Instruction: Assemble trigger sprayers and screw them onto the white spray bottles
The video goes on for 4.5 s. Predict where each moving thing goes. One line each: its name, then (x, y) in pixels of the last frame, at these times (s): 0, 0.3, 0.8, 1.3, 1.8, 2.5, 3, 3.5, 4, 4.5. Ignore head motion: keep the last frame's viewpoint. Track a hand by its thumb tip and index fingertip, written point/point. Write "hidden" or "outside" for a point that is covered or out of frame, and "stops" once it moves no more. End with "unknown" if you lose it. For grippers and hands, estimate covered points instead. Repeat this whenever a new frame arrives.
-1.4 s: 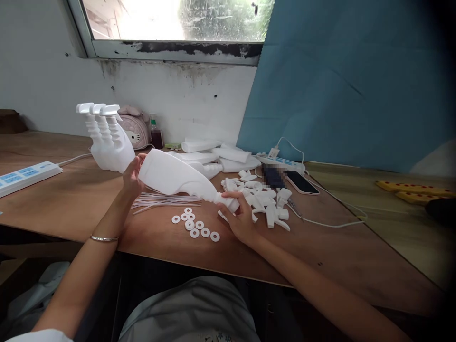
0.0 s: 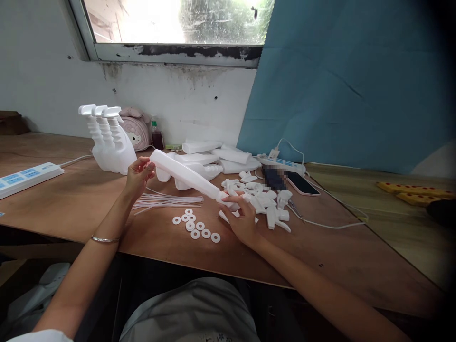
white spray bottle: (182, 174) (180, 176) (180, 180) (186, 175) (182, 177) (181, 175) (185, 174) (178, 173) (177, 186) (177, 183)
left hand: (154, 164)/(149, 163) (152, 163)/(147, 164) (155, 163)/(150, 166) (157, 167)/(153, 165) (149, 160)/(149, 166) (150, 169)/(159, 158) (161, 173)/(157, 155) (148, 172)/(143, 161) (153, 169)/(167, 159) (153, 180)/(163, 154)

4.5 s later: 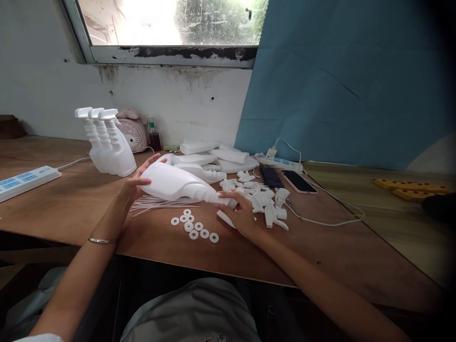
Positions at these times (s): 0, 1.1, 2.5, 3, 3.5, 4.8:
white spray bottle: (175, 183) (182, 191) (195, 189) (123, 134) (130, 158) (129, 154)
white trigger sprayer head: (229, 202) (240, 212) (256, 204) (136, 75) (123, 119) (119, 117)
left hand: (151, 181)/(160, 155) (165, 178)/(170, 174) (182, 205)/(187, 182) (141, 157)/(127, 145) (141, 172)/(132, 166) (138, 174)/(131, 176)

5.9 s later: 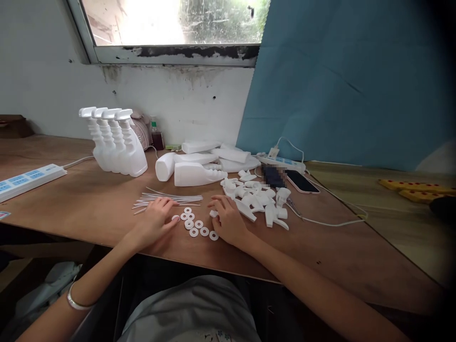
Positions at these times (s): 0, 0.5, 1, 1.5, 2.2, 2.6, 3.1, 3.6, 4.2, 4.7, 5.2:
white trigger sprayer head: (216, 213) (214, 214) (214, 211) (202, 211) (201, 211) (202, 213) (203, 214) (201, 215) stops
white ring gasket: (175, 219) (175, 219) (187, 197) (198, 204) (199, 204) (203, 207) (204, 209) (203, 211) hidden hidden hidden
left hand: (177, 215)/(179, 207) (176, 223)/(181, 216) (190, 198)/(187, 199) (196, 209)/(198, 210) (195, 211)/(198, 211) (201, 216)/(204, 213) (203, 219)/(206, 217) (202, 219)/(205, 210) (202, 218)/(200, 215) stops
right hand: (221, 216)/(210, 207) (221, 216)/(216, 207) (217, 213)/(211, 207) (209, 214)/(205, 200) (205, 217)/(208, 204) (206, 220)/(205, 208) (207, 220)/(204, 209) (207, 220)/(204, 209) (208, 220)/(204, 215) stops

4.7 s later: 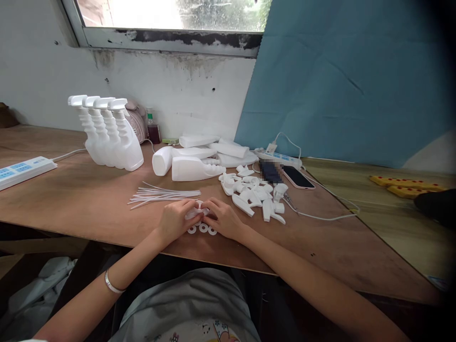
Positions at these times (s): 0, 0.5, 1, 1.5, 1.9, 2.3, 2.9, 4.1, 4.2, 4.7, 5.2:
left hand: (201, 213)/(197, 210) (201, 214)/(200, 208) (202, 215)/(201, 210) (203, 215)/(200, 213) (203, 215)/(197, 212) (204, 216)/(198, 211) (202, 213)/(199, 209) (201, 214)/(201, 207) (201, 214)/(201, 209) (200, 213)/(203, 209) (166, 193)/(165, 195)

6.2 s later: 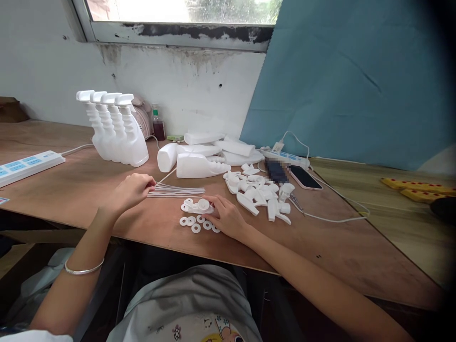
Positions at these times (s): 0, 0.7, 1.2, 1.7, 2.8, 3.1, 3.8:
white trigger sprayer head: (198, 206) (200, 208) (201, 208) (205, 208) (206, 206) (206, 198) (219, 188)
thin white dip tube: (165, 178) (176, 161) (186, 158) (219, 160) (228, 159) (209, 136) (202, 140)
left hand: (154, 188)/(154, 192) (200, 197)/(192, 197) (201, 198)/(197, 198) (206, 200)/(204, 200) (204, 199)/(210, 189) (213, 187)/(208, 183) (171, 160)/(156, 154)
right hand: (203, 215)/(203, 200) (202, 217)/(202, 202) (202, 216)/(202, 202) (201, 217)/(204, 201) (202, 214)/(204, 200) (208, 205)/(208, 198) (221, 192)/(220, 188)

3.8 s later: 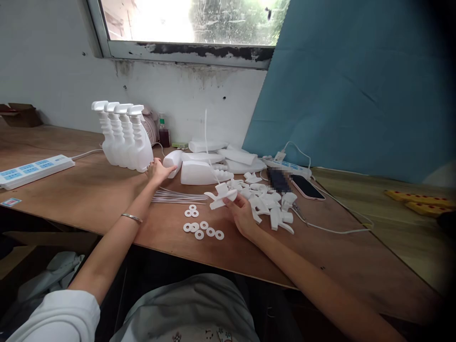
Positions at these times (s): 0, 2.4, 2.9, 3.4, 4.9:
white trigger sprayer head: (222, 196) (254, 187) (238, 198) (235, 199) (240, 200)
thin white dip tube: (207, 149) (219, 171) (209, 168) (203, 172) hidden
white spray bottle: (173, 162) (156, 159) (155, 161) hidden (192, 172)
left hand: (176, 167)/(161, 161) (132, 156)/(141, 155) (132, 157)/(139, 158) unknown
right hand: (224, 199)/(224, 195) (257, 187)/(256, 184) (240, 204)/(237, 197) (239, 202)/(235, 196) (229, 200)/(234, 192)

